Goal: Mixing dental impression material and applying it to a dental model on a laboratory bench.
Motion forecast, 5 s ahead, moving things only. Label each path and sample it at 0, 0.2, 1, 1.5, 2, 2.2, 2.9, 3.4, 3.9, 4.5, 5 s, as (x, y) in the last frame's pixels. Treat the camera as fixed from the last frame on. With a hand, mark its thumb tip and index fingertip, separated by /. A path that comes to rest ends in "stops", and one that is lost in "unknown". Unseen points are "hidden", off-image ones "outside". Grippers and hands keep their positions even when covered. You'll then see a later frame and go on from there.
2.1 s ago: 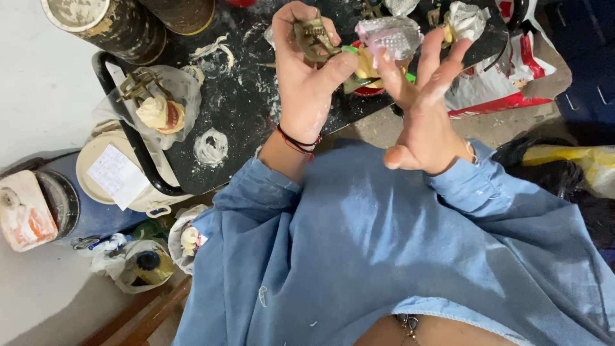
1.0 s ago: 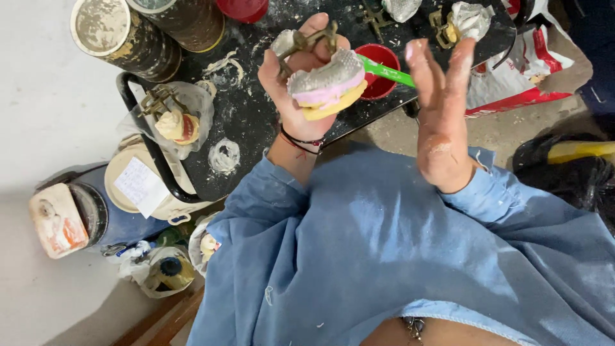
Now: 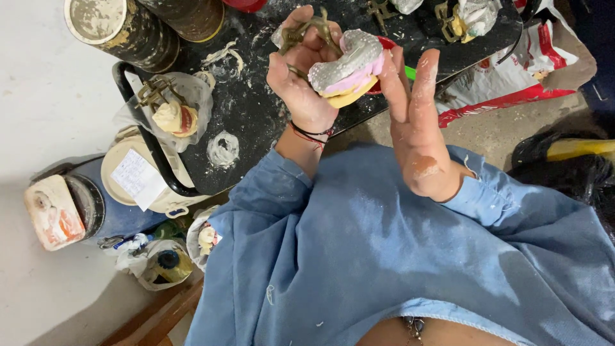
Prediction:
yellow dental model with impression tray on brass articulator: (342, 65) (335, 60) (251, 110) stops
dental model with pink-filled upper tray on brass articulator: (282, 37) (282, 37) (282, 37) (282, 37) (291, 43) (288, 38) (297, 34) (303, 33) (373, 27) (380, 55) (383, 59)
left hand: (273, 56)/(312, 17) (269, 59)/(297, 16) (247, 116)/(221, 107) (293, 97)/(267, 87) (287, 68)/(280, 67) (277, 59)/(265, 53) (271, 37)/(275, 44) (292, 42)/(276, 39) (338, 40)/(348, 49) (363, 62)/(356, 75) (371, 64)/(363, 74)
right hand: (426, 167)/(430, 65) (438, 154)/(429, 58) (506, 65)/(444, 28) (531, 64)/(462, 27) (578, 86)/(514, 36) (591, 88)/(528, 40) (600, 93)/(537, 45) (573, 93)/(508, 44) (539, 68)/(480, 2) (416, 128)/(442, 59) (425, 133)/(420, 51)

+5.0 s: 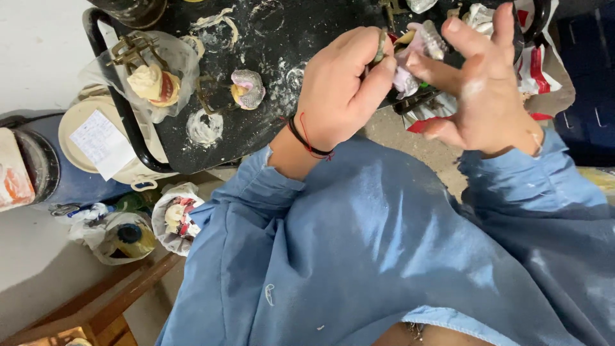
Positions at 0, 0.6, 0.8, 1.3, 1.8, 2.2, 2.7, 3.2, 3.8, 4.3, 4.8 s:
dental model with pink-filled upper tray on brass articulator: (411, 56) (409, 56) (403, 54) (290, 30) (285, 35) stops
green plastic spatula: (421, 85) (421, 85) (421, 85) (421, 85) (421, 85) (421, 85) (421, 85) (421, 85) (419, 49) (415, 79) (442, 74)
left hand: (390, 59)/(379, 69) (375, 50)/(377, 68) (369, 49)/(369, 65) (282, 41)/(280, 39) (289, 46)/(247, 39) (368, 76)/(363, 34) (396, 84)/(409, 24) (393, 85)/(409, 24) (363, 86)/(332, 10) (395, 90)/(409, 26) (401, 99)/(409, 24)
right hand: (427, 140)/(439, 54) (436, 147)/(429, 50) (420, 147)/(487, 59) (467, 73)/(449, 45) (395, 101)/(374, 73) (389, 99)/(396, 65) (423, 116)/(432, 100) (434, 105)/(433, 97) (428, 79)/(420, 79) (413, 88)/(419, 111) (437, 101)/(440, 95)

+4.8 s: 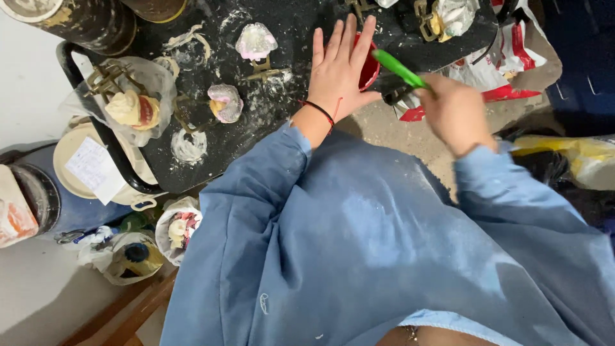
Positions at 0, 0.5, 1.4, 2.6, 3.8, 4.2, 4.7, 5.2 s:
red rubber mixing bowl: (365, 63) (365, 63) (393, 63) (569, 103) outside outside outside outside
green plastic spatula: (404, 73) (393, 76) (495, 33) outside outside outside outside outside
left hand: (379, 95)/(373, 22) (370, 82)/(372, 18) (354, 90)/(335, 54) (528, 68)/(521, 82) outside outside outside outside
right hand: (413, 94)/(417, 88) (418, 97)/(400, 74) (410, 55)/(403, 60) (559, 86)/(566, 79) outside outside outside outside

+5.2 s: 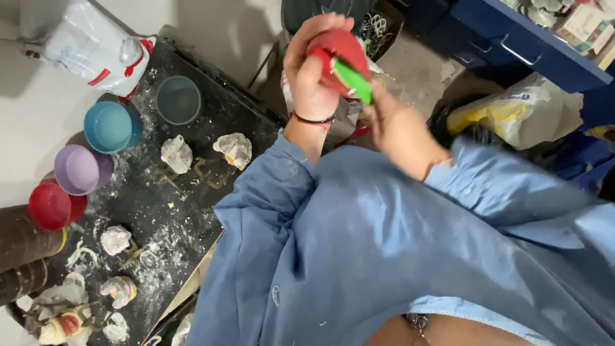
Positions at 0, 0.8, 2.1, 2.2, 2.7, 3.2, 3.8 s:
red rubber mixing bowl: (338, 60) (320, 61) (284, 104) (293, 112) (319, 162) (342, 166) (270, 209)
green plastic spatula: (357, 84) (377, 76) (368, 65) (377, 64) (381, 118) (417, 131) (337, 160)
left hand: (329, 57)/(333, 24) (289, 52)/(316, 39) (250, 119)/(257, 89) (258, 125)/(266, 94) (292, 168)/(297, 142) (314, 174)/(317, 143) (242, 213)/(246, 194)
right hand: (372, 109)/(368, 89) (404, 81)/(388, 71) (395, 81)/(387, 72) (402, 80)/(391, 73) (404, 141)/(392, 121) (427, 154)/(423, 145) (337, 174)/(353, 175)

